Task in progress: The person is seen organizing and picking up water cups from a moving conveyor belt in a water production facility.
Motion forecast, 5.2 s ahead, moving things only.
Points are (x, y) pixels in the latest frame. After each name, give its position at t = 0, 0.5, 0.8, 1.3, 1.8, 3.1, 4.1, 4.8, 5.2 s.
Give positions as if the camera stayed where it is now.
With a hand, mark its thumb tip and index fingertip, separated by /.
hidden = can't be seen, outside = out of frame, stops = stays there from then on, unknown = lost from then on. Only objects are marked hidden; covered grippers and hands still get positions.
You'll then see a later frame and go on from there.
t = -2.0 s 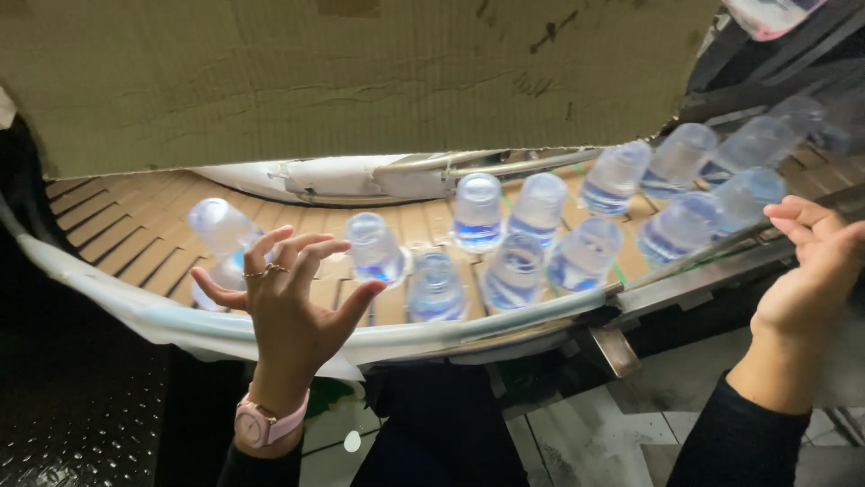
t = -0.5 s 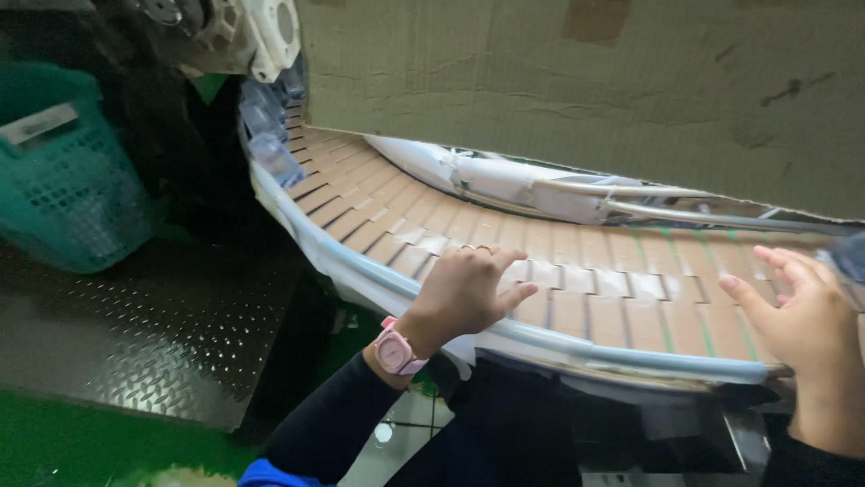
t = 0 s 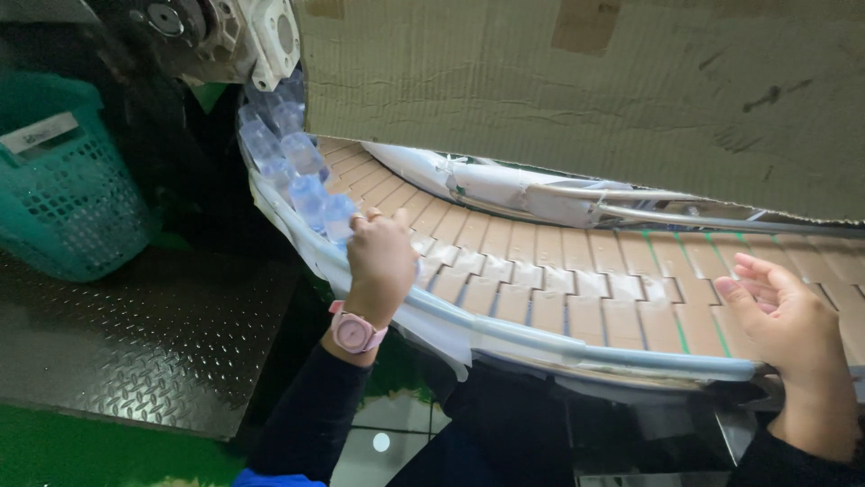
clear water cup with blue lid: hidden hidden hidden (371, 228) (599, 285) hidden hidden hidden hidden
left hand: (394, 244)/(393, 234) (610, 283)/(634, 265) (604, 313)/(631, 258) (602, 338)/(627, 258) (588, 315)/(586, 255) (556, 264)/(567, 187) (481, 221)/(468, 190) (481, 233)/(460, 204) (502, 290)/(490, 221)
right hand: (724, 285)/(737, 262) (768, 288)/(770, 288) (732, 294)/(743, 296) unknown

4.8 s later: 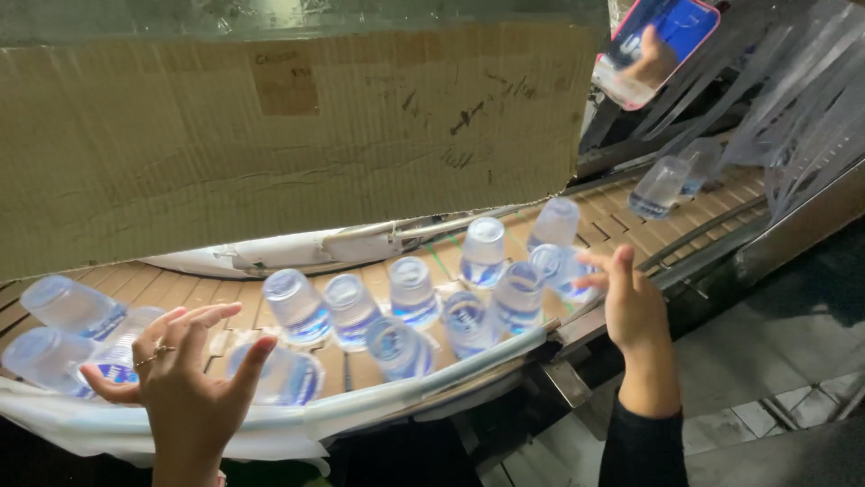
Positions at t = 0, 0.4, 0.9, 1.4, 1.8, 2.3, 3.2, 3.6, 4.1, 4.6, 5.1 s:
clear water cup with blue lid: hidden (240, 315) (265, 327) (407, 267) (407, 267) hidden hidden hidden hidden hidden hidden
clear water cup with blue lid: hidden hidden hidden hidden hidden hidden hidden (221, 347) (340, 355) hidden hidden
clear water cup with blue lid: hidden hidden hidden hidden hidden hidden hidden (324, 358) (324, 358) (525, 262) (516, 231)
clear water cup with blue lid: hidden hidden hidden hidden hidden hidden hidden hidden hidden (274, 356) (275, 304)
left hand: (266, 339)/(232, 315) (319, 385)/(279, 316) (283, 348)/(242, 292) (296, 355)/(262, 303) (171, 348)/(114, 323) (281, 330)/(250, 267) (238, 335)/(204, 297) (236, 330)/(217, 303) (311, 381)/(312, 328) (294, 344)/(253, 277) (286, 339)/(245, 297)
right hand: (629, 251)/(577, 258) (726, 232)/(702, 205) (623, 227)/(588, 196) (524, 271)/(543, 229) (510, 292)/(489, 270) (526, 272)/(518, 247) (533, 275)/(502, 292) (636, 243)/(608, 249) (667, 245)/(640, 209) (548, 240)/(550, 213) (518, 255)/(540, 249)

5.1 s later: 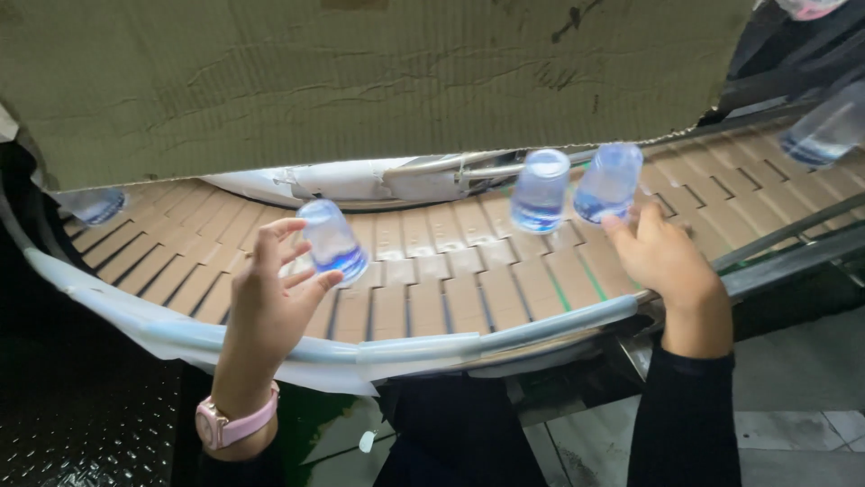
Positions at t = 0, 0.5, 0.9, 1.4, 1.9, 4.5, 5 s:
clear water cup with blue lid: (331, 241) (414, 226) (414, 226) hidden hidden hidden hidden
left hand: (342, 279)/(302, 230) (272, 288)/(229, 264) (395, 297)/(349, 207) (340, 246)/(292, 225) (347, 254)/(314, 244) unknown
right hand: (608, 211)/(634, 207) (614, 224)/(608, 193) (611, 213)/(610, 187) (531, 273)/(540, 237) (698, 195)/(645, 249) outside unknown

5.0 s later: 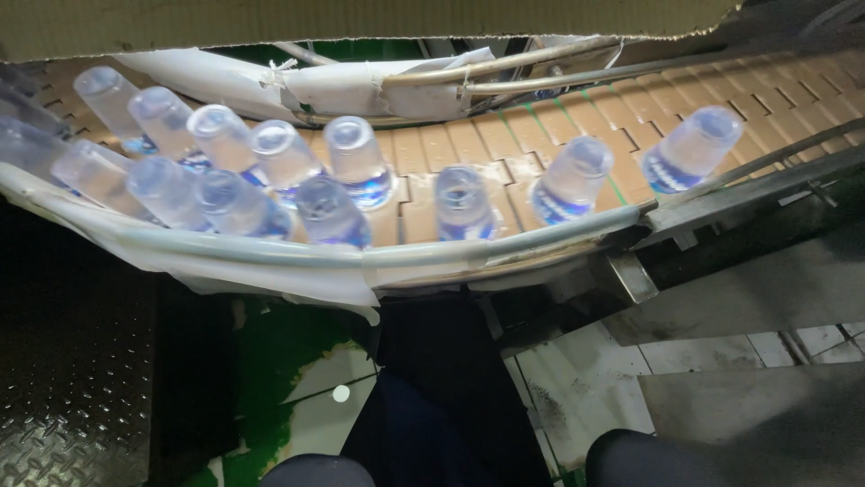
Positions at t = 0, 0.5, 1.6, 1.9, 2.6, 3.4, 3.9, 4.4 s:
clear water cup with blue lid: hidden hidden (292, 179) (317, 149) (396, 162) hidden hidden hidden

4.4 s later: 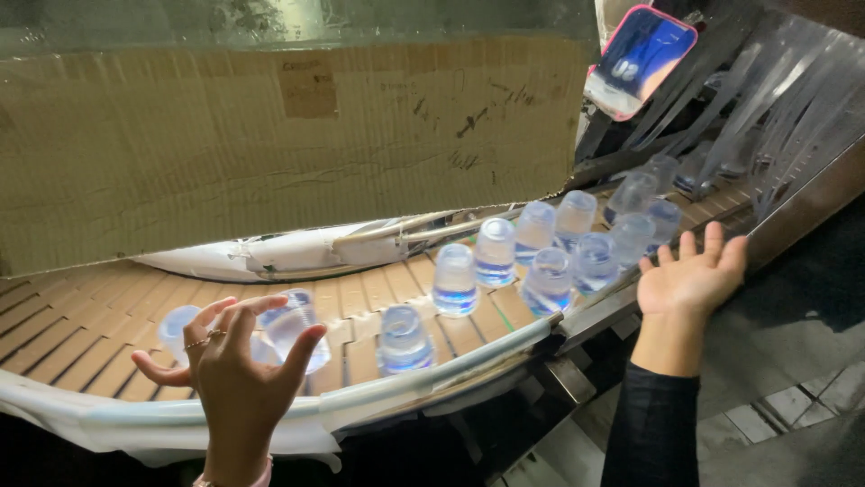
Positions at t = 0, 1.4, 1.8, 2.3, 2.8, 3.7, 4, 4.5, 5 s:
left hand: (320, 328)/(282, 310) (349, 340)/(325, 301) (184, 338)/(79, 315) (325, 330)/(258, 283) (309, 314)/(286, 304) (361, 343)/(299, 297) (350, 339)/(348, 346) (358, 341)/(335, 311) (351, 347)/(325, 312)
right hand: (744, 241)/(716, 223) (517, 251)/(500, 241) (525, 252)/(498, 239) (576, 247)/(571, 235) (538, 269)/(564, 245) (738, 234)/(730, 216) (681, 225)/(656, 209) (607, 214)/(604, 201) (527, 250)/(528, 222)

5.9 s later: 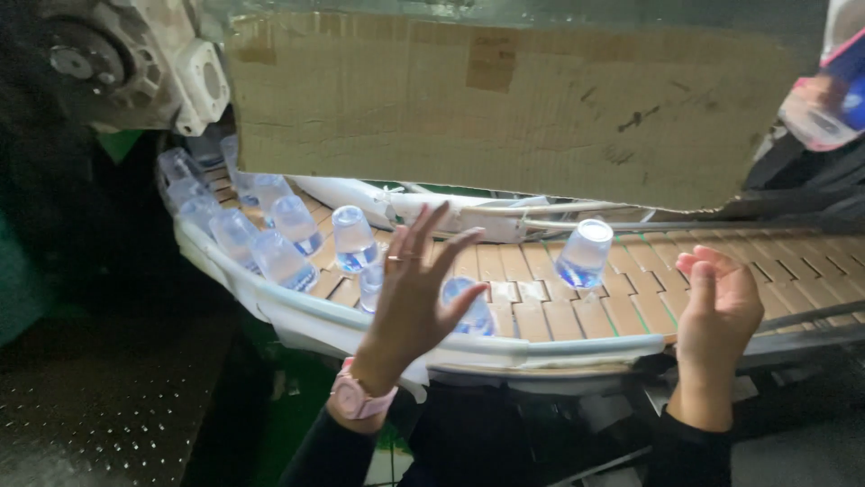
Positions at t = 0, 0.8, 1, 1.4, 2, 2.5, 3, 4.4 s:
clear water cup with blue lid: hidden hidden hidden (437, 244) (444, 258) (424, 246) (562, 268) hidden
left hand: (486, 287)/(480, 234) (433, 257)/(411, 243) (435, 253)/(411, 240) (472, 302)/(461, 278) (449, 301)/(456, 257) (447, 306)/(440, 240) (443, 297)/(457, 255) (410, 256)/(400, 258)
right hand: (702, 266)/(696, 256) (727, 264)/(657, 315) (860, 251)/(816, 264) outside/(844, 263) (831, 258)/(797, 230) (769, 246)/(703, 231) (543, 303)/(546, 239) outside

